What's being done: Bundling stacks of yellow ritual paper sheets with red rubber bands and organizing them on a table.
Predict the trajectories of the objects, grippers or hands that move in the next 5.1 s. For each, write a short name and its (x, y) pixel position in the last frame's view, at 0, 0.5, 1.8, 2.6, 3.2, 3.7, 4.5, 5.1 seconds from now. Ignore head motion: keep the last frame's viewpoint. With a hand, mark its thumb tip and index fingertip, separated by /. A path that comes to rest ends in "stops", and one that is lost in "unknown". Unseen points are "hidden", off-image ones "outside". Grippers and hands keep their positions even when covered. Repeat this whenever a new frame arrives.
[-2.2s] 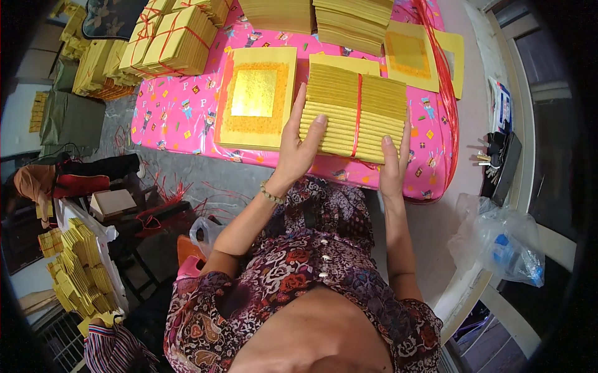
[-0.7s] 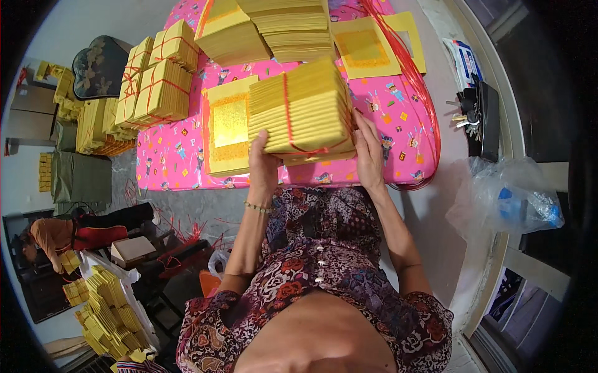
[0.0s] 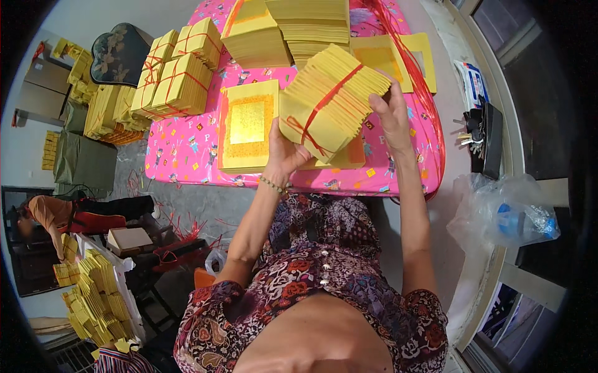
yellow paper bundle tied with red string: (332, 101) (338, 100) (314, 98) (322, 104) (320, 103) (320, 106) (314, 104) (322, 103)
left hand: (277, 112)/(309, 106) (281, 110)/(307, 116) (336, 130)/(331, 96) (319, 75)/(303, 64) (324, 75)/(310, 74) (322, 73)/(310, 74) (285, 78)/(295, 84) (276, 83)/(287, 78)
right hand: (372, 94)/(375, 71) (369, 94)/(384, 82) (342, 110)/(366, 86) (341, 110)/(366, 89) (343, 110)/(365, 90) (346, 108)/(367, 90) (337, 115)/(364, 93) (344, 122)/(383, 93)

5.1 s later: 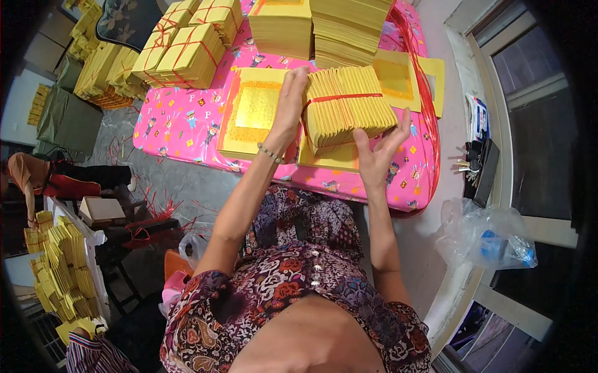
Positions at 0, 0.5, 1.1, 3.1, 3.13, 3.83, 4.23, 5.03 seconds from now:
yellow paper bundle tied with red string: (349, 104) (340, 103) (230, 103) (175, 5) stops
yellow paper sheets with silver foil: (334, 158) (334, 158) (334, 158) (334, 158) (334, 158) (343, 125) stops
left hand: (299, 72)/(308, 70) (301, 126)/(298, 106) (216, 123)/(241, 102) (219, 32)/(223, 23) (244, 44)/(249, 35) (328, 162)/(330, 149) (333, 158)/(327, 153) (333, 157)/(328, 154)
right hand: (362, 127)/(403, 108) (373, 135)/(373, 123) (267, 148)/(279, 90) (367, 168)/(372, 152) (367, 169)/(372, 154) (363, 160)/(364, 154) stops

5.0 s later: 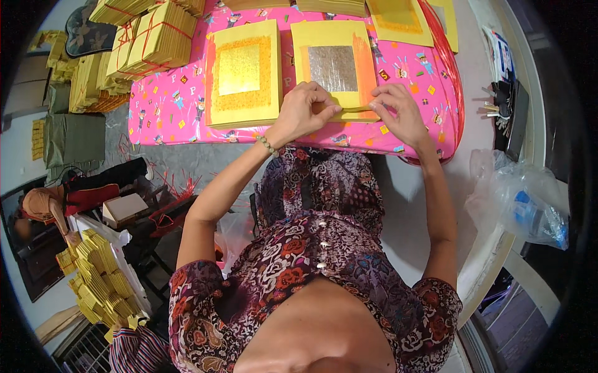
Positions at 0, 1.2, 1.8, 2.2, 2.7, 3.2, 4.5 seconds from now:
yellow paper sheets with silver foil: (333, 69) (328, 35) (327, 37) (327, 39) (323, 36) (328, 38) (331, 36)
left hand: (337, 110)/(331, 106) (364, 87)/(354, 49) (360, 84)/(353, 51) (359, 84)/(353, 54) (358, 88)/(352, 56) (354, 90)/(347, 56) (322, 54)/(332, 42)
right hand: (374, 106)/(376, 105) (353, 26)/(356, 19) (328, 26)/(331, 25) (329, 28)/(330, 26) (340, 28)/(335, 16) (357, 90)/(356, 60) (353, 59)/(354, 49)

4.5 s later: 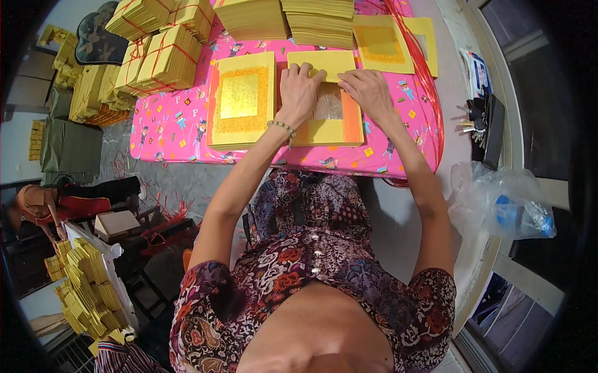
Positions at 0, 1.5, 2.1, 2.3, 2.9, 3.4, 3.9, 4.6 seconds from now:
yellow paper sheets with silver foil: (322, 67) (393, 110) stops
yellow paper sheets with silver foil: (326, 110) (323, 99) (324, 98) (324, 98) (324, 98) (324, 94) (324, 75) (323, 76)
left hand: (314, 83)/(323, 72) (330, 144)/(331, 130) (331, 140)/(331, 133) (331, 139)/(331, 132) (332, 137)/(331, 131) (333, 131)/(330, 124) (344, 127)/(341, 95) (348, 116)/(340, 84)
right hand: (341, 88)/(342, 79) (375, 137)/(375, 123) (365, 140)/(366, 133) (364, 143)/(367, 134) (366, 138)/(367, 133) (350, 131)/(348, 119) (346, 63)/(347, 59) (324, 59)/(322, 53)

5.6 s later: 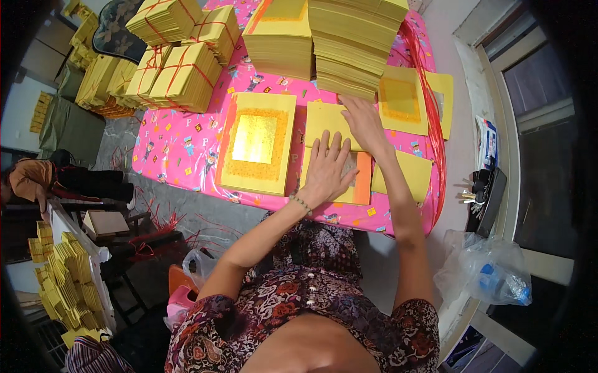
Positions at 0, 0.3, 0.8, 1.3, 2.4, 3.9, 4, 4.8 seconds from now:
yellow paper sheets with silver foil: (335, 125) (340, 126) (338, 123) (337, 124) (368, 111) (403, 174) stops
left hand: (355, 170)/(347, 139) (349, 170)/(347, 141) (346, 171)/(342, 139) (344, 165)/(339, 135) (338, 119)/(318, 90) (382, 174)/(388, 153) (380, 177)/(386, 157) (335, 197)/(337, 185)
right hand: (345, 111)/(344, 97) (357, 165)/(356, 143) (350, 171)/(353, 144) (349, 165)/(348, 141) (393, 134)/(409, 117) (421, 182)/(430, 172) (423, 182)/(430, 173) (365, 199)/(367, 190)

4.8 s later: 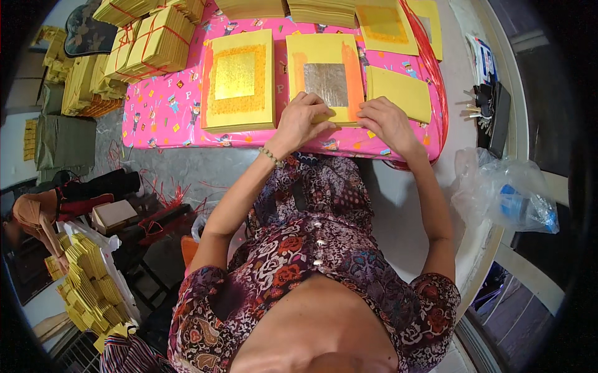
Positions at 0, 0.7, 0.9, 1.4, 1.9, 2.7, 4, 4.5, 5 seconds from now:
yellow paper sheets with silver foil: (325, 82) (324, 82) (324, 82) (325, 81) (317, 59) (317, 46) (321, 44) (322, 48) (323, 49)
left hand: (331, 125)/(331, 112) (332, 120)/(329, 114) (332, 120)/(330, 114) (332, 117)/(329, 113) (331, 110)/(338, 93) (349, 91)/(340, 59) (340, 98)/(338, 63) (329, 99)/(325, 67) (329, 96)/(321, 67)
right hand: (363, 124)/(364, 113) (363, 117)/(365, 113) (363, 117)/(366, 112) (364, 117)/(364, 112) (354, 86)/(351, 78) (323, 39)/(324, 33) (347, 98)/(345, 71) (339, 101)/(340, 70) (339, 96)/(335, 72)

